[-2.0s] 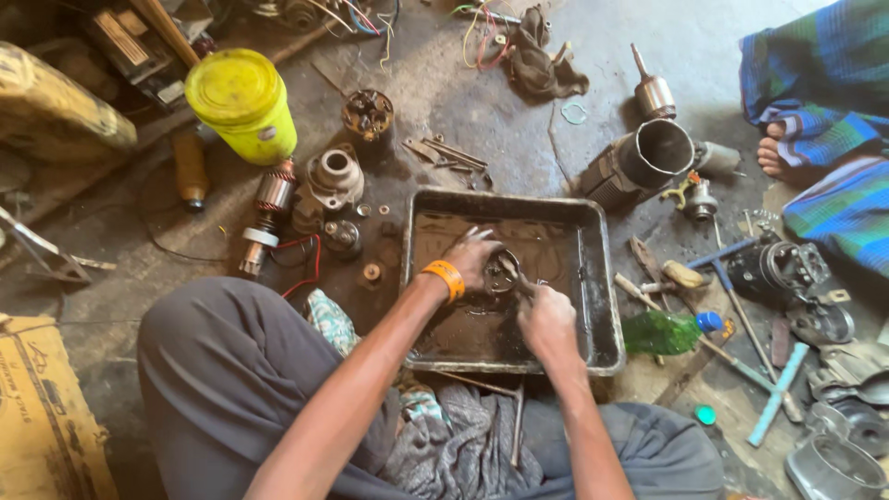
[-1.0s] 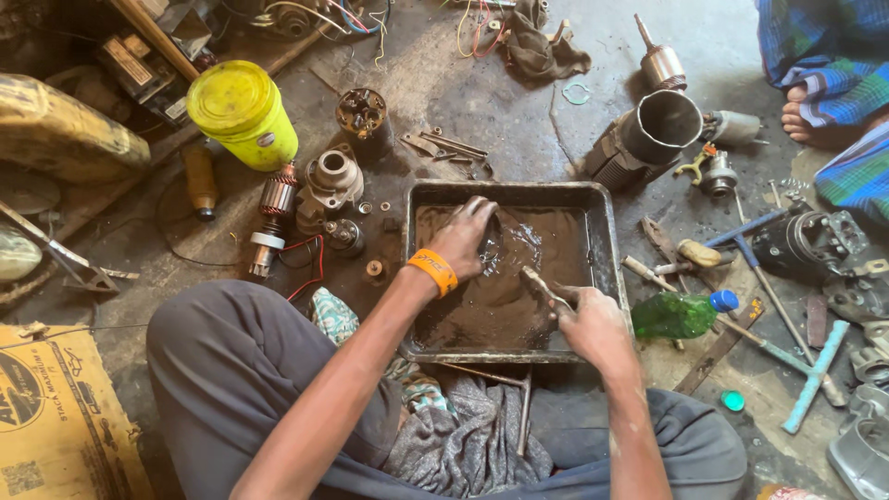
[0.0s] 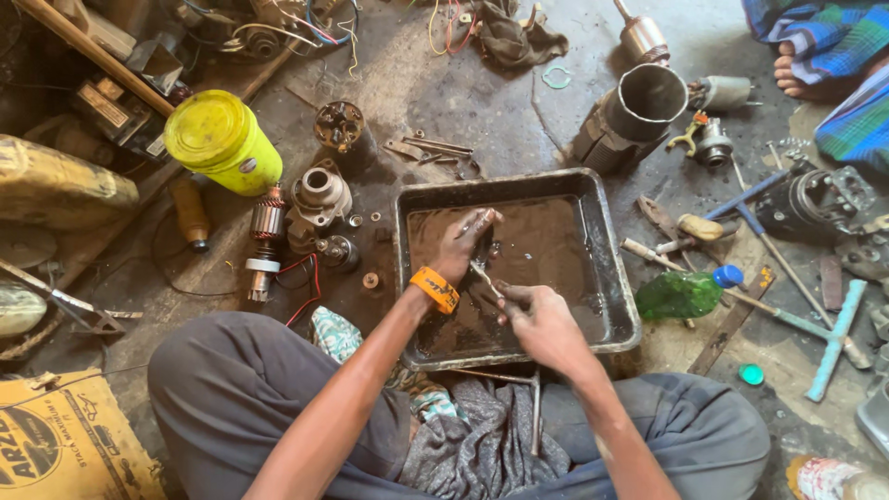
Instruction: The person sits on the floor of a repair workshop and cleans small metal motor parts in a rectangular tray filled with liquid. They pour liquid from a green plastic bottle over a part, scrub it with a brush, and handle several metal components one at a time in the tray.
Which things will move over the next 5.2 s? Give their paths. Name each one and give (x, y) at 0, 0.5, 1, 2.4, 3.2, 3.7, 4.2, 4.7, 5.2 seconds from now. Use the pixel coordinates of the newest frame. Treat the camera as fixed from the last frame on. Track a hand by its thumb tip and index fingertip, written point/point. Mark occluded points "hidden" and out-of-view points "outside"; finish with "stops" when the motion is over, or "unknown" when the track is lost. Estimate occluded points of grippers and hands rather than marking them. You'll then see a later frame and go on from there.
round metal motor end cap: (483, 244) (481, 246) (484, 239) (506, 235) (487, 232) (492, 229) stops
white toothbrush: (489, 283) (486, 285) (484, 285) (509, 279) (521, 282) (503, 279) (508, 274) (491, 267) (499, 264)
left hand: (491, 216)/(501, 216) (496, 227)/(508, 206) (489, 229)/(505, 208) (499, 212)/(513, 222) (461, 200)/(486, 214) (497, 214)/(506, 215) (488, 211)/(492, 219) (472, 204)/(501, 217) (473, 200)/(490, 216)
right hand: (509, 301)/(499, 289) (511, 307)/(496, 291) (498, 304)/(489, 292) (516, 297)/(507, 281) (538, 289)/(538, 276) (521, 296)/(515, 274) (516, 294)/(512, 277) (510, 286)/(506, 271) (513, 286)/(508, 267)

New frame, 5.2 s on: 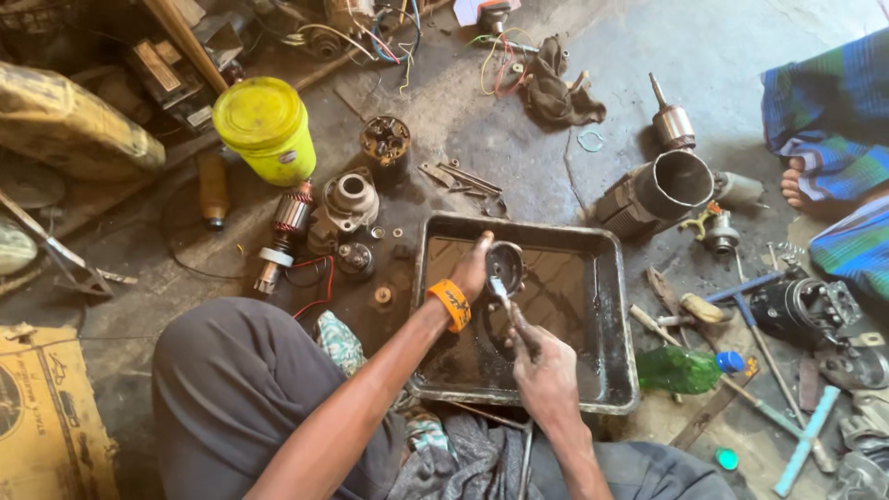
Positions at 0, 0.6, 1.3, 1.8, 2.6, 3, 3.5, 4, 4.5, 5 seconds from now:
round metal motor end cap: (503, 267) (509, 280) (498, 288) (514, 303) (500, 268) (519, 273) (526, 309) (512, 290) (504, 299) (504, 294)
white toothbrush: (508, 307) (528, 309) (555, 301) (568, 312) (563, 319) (568, 314) (571, 319) (560, 321) (513, 320) (521, 318)
left hand: (489, 238)/(498, 256) (489, 240)/(500, 250) (490, 250)/(500, 258) (512, 322)/(527, 278) (509, 271)/(503, 239) (493, 294)/(531, 252) (509, 320)/(544, 284) (510, 277)/(513, 271) (498, 259)/(517, 281) (492, 250)/(511, 273)
right hand: (519, 331)/(516, 311) (516, 322)/(516, 305) (558, 325)/(561, 306) (569, 333)/(575, 312) (566, 335)/(572, 316) (569, 329)/(577, 309) (574, 339)/(578, 319) (569, 355)/(567, 335) (520, 348)/(521, 328) (524, 342)/(521, 316)

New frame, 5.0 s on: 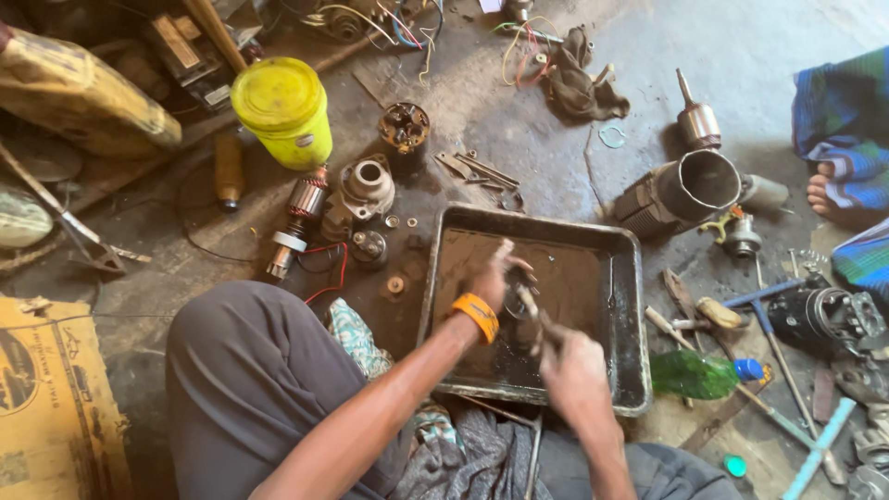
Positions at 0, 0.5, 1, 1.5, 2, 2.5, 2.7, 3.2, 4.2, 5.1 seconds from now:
round metal motor end cap: (517, 289) (512, 279) (513, 278) (519, 280) (514, 282) (518, 280) (518, 277) (516, 297) (520, 267) (512, 283)
white toothbrush: (535, 314) (518, 313) (531, 313) (534, 303) (531, 306) (535, 297) (528, 298) (532, 306) (517, 323) (545, 328)
left hand: (506, 244)/(525, 267) (499, 239)/(520, 258) (499, 244)/(517, 264) (509, 234)/(526, 256) (511, 235)/(526, 257) (501, 231)/(530, 255) (496, 227)/(526, 251) (508, 244)/(506, 274) (531, 236)/(532, 255) (489, 250)/(510, 252)
right hand: (537, 338)/(535, 312) (532, 334)/(529, 318) (542, 333)/(540, 320) (537, 324)/(536, 314) (536, 320)/(533, 307) (533, 327)/(533, 305) (532, 329)/(530, 314) (535, 335)/(533, 322) (529, 332)/(524, 315) (553, 349)/(552, 330)

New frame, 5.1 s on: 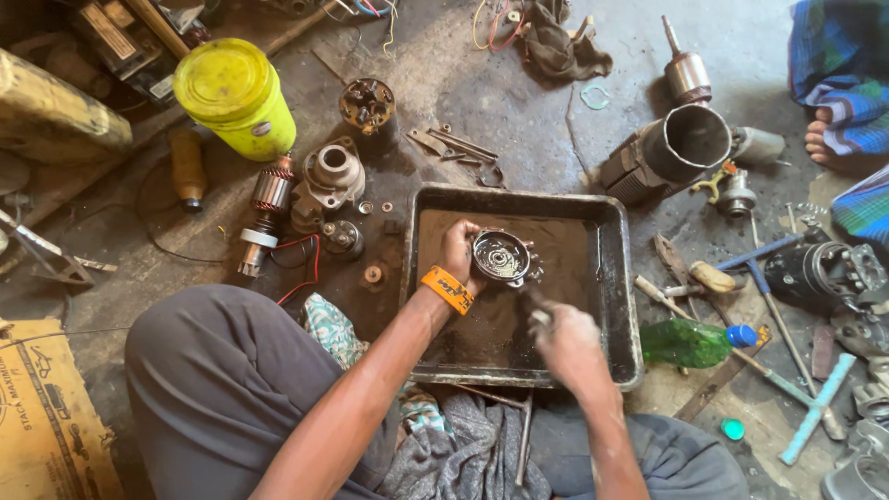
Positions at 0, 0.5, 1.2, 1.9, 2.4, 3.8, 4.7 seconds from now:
round metal motor end cap: (500, 257) (508, 256) (520, 244) (523, 233) (521, 254) (502, 244) (518, 249)
white toothbrush: (535, 301) (529, 282) (523, 288) (517, 284) (535, 290) (536, 297) (540, 282)
left hand: (475, 225)/(496, 226) (502, 228)/(515, 225) (528, 229)/(537, 220) (527, 223)/(537, 214) (523, 226)/(533, 232) (506, 223)/(517, 218) (518, 214)/(527, 230)
right hand: (544, 322)/(543, 302) (538, 309)/(536, 292) (530, 307)/(527, 289) (530, 306)/(520, 291) (547, 308)/(547, 290) (544, 310)/(552, 296) (542, 311)/(539, 298)

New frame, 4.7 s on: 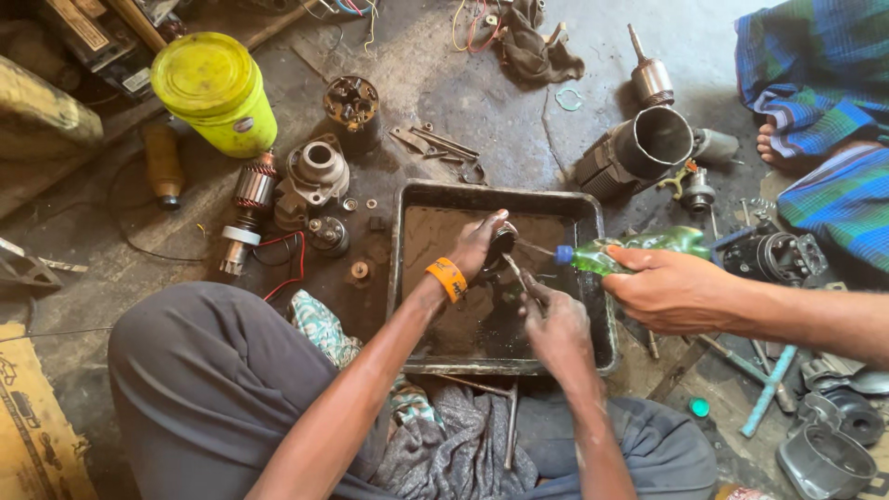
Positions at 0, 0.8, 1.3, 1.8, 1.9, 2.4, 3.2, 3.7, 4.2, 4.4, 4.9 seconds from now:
round metal motor end cap: (497, 246) (500, 266) (503, 274) (508, 243) (508, 243) (507, 242) (478, 237) (492, 242) (483, 244) (489, 243) (494, 255)
white toothbrush: (520, 276) (500, 298) (527, 297) (511, 290) (507, 296) (498, 298) (536, 286) (496, 293) (509, 269) (485, 276) (509, 261)
left hand: (497, 212)/(505, 228) (487, 224)/(501, 248) (492, 228)/(499, 249) (506, 213)/(520, 242) (512, 215)/(521, 246) (516, 221)/(527, 240) (447, 207)/(465, 212) (486, 217)/(502, 221) (466, 214)/(488, 221) (476, 216)/(500, 226) (483, 225)/(502, 238)
right hand: (522, 304)/(519, 292) (519, 318)/(516, 301) (528, 314)/(529, 302) (518, 315)/(515, 298) (524, 313)/(522, 297) (509, 314)/(500, 303) (542, 309)/(544, 293) (515, 297)/(512, 281) (509, 295)/(510, 274) (502, 294)/(499, 273) (518, 294)/(515, 276)

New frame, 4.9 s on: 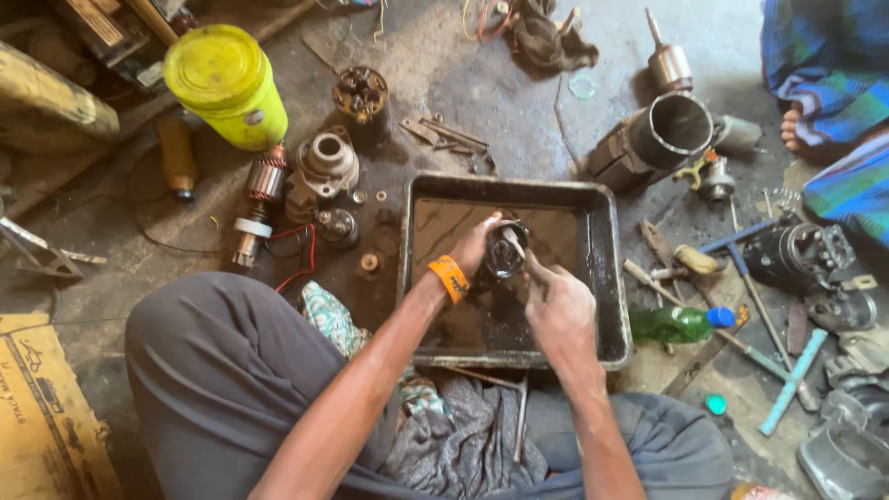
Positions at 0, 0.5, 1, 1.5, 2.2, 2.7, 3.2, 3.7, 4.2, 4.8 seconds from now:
round metal motor end cap: (506, 247) (512, 240) (508, 223) (521, 226) (533, 234) (510, 258) (511, 251) (506, 249) (482, 256) (472, 252)
white toothbrush: (521, 253) (519, 254) (509, 269) (517, 283) (522, 287) (527, 291) (509, 289) (498, 295) (484, 292) (495, 273)
left hand: (495, 216)/(514, 229) (493, 208)/(516, 228) (498, 195)/(516, 212) (523, 209)/(532, 214) (539, 217)/(543, 222) (518, 231)/(535, 234) (515, 225)/(539, 225) (529, 225)/(541, 224) (488, 221)/(511, 218) (490, 213)/(506, 226)
right hand: (529, 286)/(526, 267) (523, 282)/(521, 260) (519, 284)/(518, 264) (530, 296)/(525, 276) (541, 297)/(533, 278) (545, 314)/(547, 311) (517, 310)/(509, 300) (512, 307)/(514, 297) (489, 301)/(474, 296) (492, 301)/(489, 282)

